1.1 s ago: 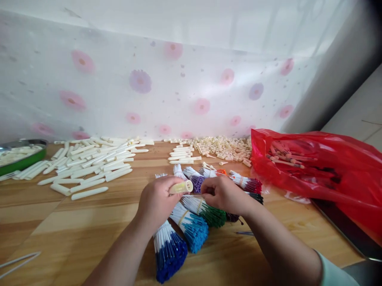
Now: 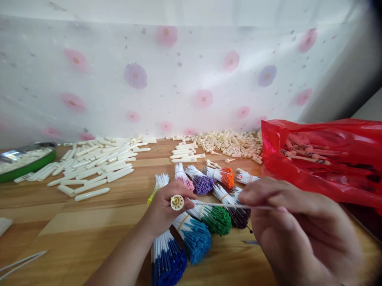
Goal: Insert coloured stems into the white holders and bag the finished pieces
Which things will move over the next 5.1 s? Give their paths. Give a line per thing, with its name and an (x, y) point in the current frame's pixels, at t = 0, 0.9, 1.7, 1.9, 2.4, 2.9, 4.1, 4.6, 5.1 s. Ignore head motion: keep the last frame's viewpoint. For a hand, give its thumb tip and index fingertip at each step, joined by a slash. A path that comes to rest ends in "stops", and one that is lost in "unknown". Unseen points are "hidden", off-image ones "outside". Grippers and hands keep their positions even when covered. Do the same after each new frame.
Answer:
white slotted holder tube: (177, 203) (186, 200) (190, 193) (191, 192) (187, 189) (176, 181) (201, 198) (200, 198) (179, 198)
pink-tipped stem: (238, 207) (194, 201) hidden hidden hidden hidden hidden hidden hidden
purple-tipped stem: hidden hidden hidden hidden hidden hidden hidden (209, 176) (201, 194)
left hand: (197, 204)/(196, 200) (195, 201)/(190, 196) (193, 198)/(187, 188) (192, 197)/(186, 190) (189, 193)/(184, 190) (174, 185)/(175, 186) (198, 201)/(200, 195) (198, 201)/(201, 193) (194, 203)/(190, 211)
right hand: (262, 211)/(258, 208) (203, 206)/(196, 205) (199, 192)/(202, 196) (197, 191)/(201, 193) (199, 189)/(197, 192) (208, 179)/(206, 181) (205, 176)/(203, 178) (219, 175)/(218, 179) (206, 199)/(201, 200)

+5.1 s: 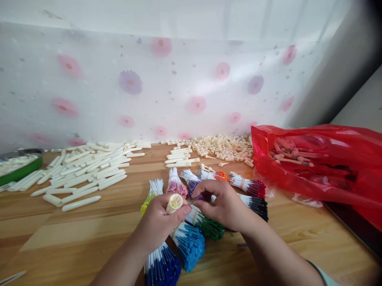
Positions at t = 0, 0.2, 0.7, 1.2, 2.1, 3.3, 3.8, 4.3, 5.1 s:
white slotted holder tube: (174, 203) (167, 198) (172, 204) (178, 215) (186, 198) (188, 200) (210, 207) (223, 195) (179, 188)
purple-tipped stem: (196, 199) (192, 195) (194, 198) (202, 223) (190, 198) hidden hidden hidden hidden
orange-tipped stem: hidden hidden hidden hidden hidden hidden hidden (230, 175) (197, 189)
left hand: (189, 207)/(185, 215) (187, 202)/(186, 210) (188, 202)/(189, 204) (194, 206)/(190, 216) (187, 201)/(186, 195) (186, 200)/(186, 199) (199, 206)/(210, 202) (218, 198)/(220, 192) (191, 195)/(188, 203)
right hand: (200, 203)/(195, 204) (194, 201)/(189, 191) (210, 193)/(204, 196) (214, 231)/(209, 230) (199, 197)/(195, 203) (227, 181)/(224, 184) (224, 178)/(225, 174) (234, 175)/(232, 177) (203, 186)/(197, 177)

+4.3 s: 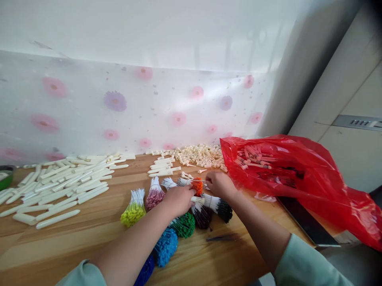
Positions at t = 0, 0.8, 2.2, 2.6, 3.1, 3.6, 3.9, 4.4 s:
white slotted holder tube: (197, 199) (155, 196) (154, 214) (158, 217) (160, 213) (163, 206) (163, 206) (161, 202)
orange-tipped stem: (204, 182) (170, 195) (180, 215) (164, 214) (162, 209) (163, 206) (162, 205) hidden
left hand: (192, 203)/(194, 198) (165, 201)/(163, 209) (165, 209)/(163, 215) (168, 211)/(165, 218) (167, 214)/(167, 208) (163, 211)/(165, 202) (163, 209)/(168, 207) (160, 207)/(169, 207)
right hand: (207, 181)/(206, 183) (175, 192)/(170, 185) (193, 226)/(190, 215) (173, 224)/(162, 215) (171, 214)/(161, 211) (174, 203)/(171, 206) (175, 206)/(168, 203) (212, 208)/(211, 211)

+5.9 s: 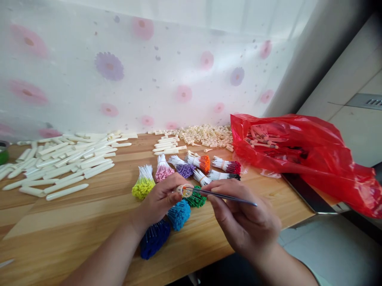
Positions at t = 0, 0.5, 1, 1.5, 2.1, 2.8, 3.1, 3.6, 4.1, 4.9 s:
white slotted holder tube: (184, 191) (182, 190) (183, 191) (181, 184) (178, 178) (180, 182) (181, 182) (169, 179) (165, 179) (165, 189)
metal tweezers: (224, 196) (233, 201) (226, 202) (220, 210) (226, 214) stops
red-tipped stem: hidden hidden hidden hidden hidden (231, 162) (235, 162) (232, 165) (177, 177) (211, 180)
left hand: (182, 195)/(191, 193) (181, 195)/(191, 191) (181, 196)/(191, 194) (180, 192)/(189, 189) (177, 185)/(181, 184) (178, 186)/(182, 185) (178, 188)/(183, 187) (178, 189)/(181, 182) (177, 182)/(176, 185) (182, 183)/(181, 186)
right hand: (211, 197)/(209, 193) (216, 202)/(215, 195) (210, 204)/(206, 200) (232, 211)/(225, 211) (236, 163)/(235, 165) (234, 165)/(234, 167) (239, 161)/(238, 163) (237, 165)/(241, 167) (177, 175)/(180, 174) (228, 181)/(223, 178)

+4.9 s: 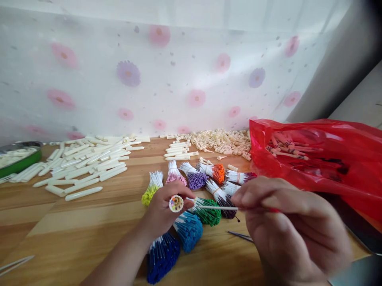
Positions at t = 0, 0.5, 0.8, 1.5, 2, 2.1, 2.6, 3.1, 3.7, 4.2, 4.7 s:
white slotted holder tube: (176, 203) (181, 208) (181, 207) (189, 194) (188, 192) (189, 194) (189, 192) (185, 187) (190, 196) (191, 196) (191, 203)
red-tipped stem: (238, 209) (200, 215) (200, 215) (200, 193) (190, 192) (191, 193) (190, 191) hidden hidden hidden hidden
black-tipped stem: hidden hidden hidden hidden hidden hidden hidden hidden (252, 193) (266, 180) (207, 199)
left hand: (196, 200)/(194, 202) (195, 201)/(194, 208) (194, 200)/(193, 205) (190, 197)/(193, 189) (188, 194)/(186, 188) (189, 195)/(187, 190) (187, 191)/(185, 185) (182, 189)/(184, 185) (184, 196)/(189, 195) (185, 197)/(189, 195) (199, 209)/(194, 214)
right hand: (261, 215)/(255, 210) (213, 227)/(205, 231) (212, 224)/(203, 228) (212, 199)/(207, 198) (203, 193)/(198, 195) (203, 194)/(200, 197) (200, 192)/(199, 198) (243, 176)/(239, 174) (256, 194)/(255, 197) (277, 184)/(272, 191) (207, 203)/(205, 205)

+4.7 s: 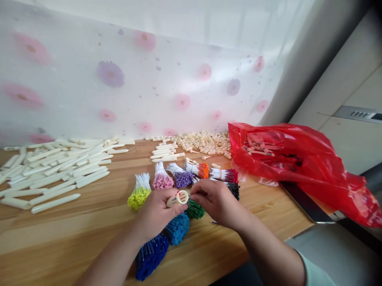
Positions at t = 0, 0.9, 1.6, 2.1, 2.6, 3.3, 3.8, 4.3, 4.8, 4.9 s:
white slotted holder tube: (178, 199) (169, 202) (173, 204) (181, 196) (182, 194) (181, 191) (179, 190) (181, 194) (194, 212) (201, 216)
black-tipped stem: (193, 193) (215, 222) (186, 214) (190, 198) (183, 195) (182, 191) hidden hidden hidden hidden
left hand: (185, 203)/(181, 209) (181, 199)/(183, 199) (183, 202)/(184, 202) (180, 204)/(185, 187) (180, 198)/(180, 185) (179, 193)/(178, 183) (174, 192)/(178, 191) (174, 194)/(179, 193) (185, 204)/(194, 203) (192, 210)/(199, 212)
right hand: (193, 196)/(191, 199) (228, 242)/(227, 225) (199, 222)/(186, 220) (198, 203)/(190, 200) (194, 196)/(191, 202) (205, 191)/(198, 190) (220, 197)/(219, 200) (221, 192)/(221, 196) (226, 191)/(225, 194) (226, 192)/(224, 195)

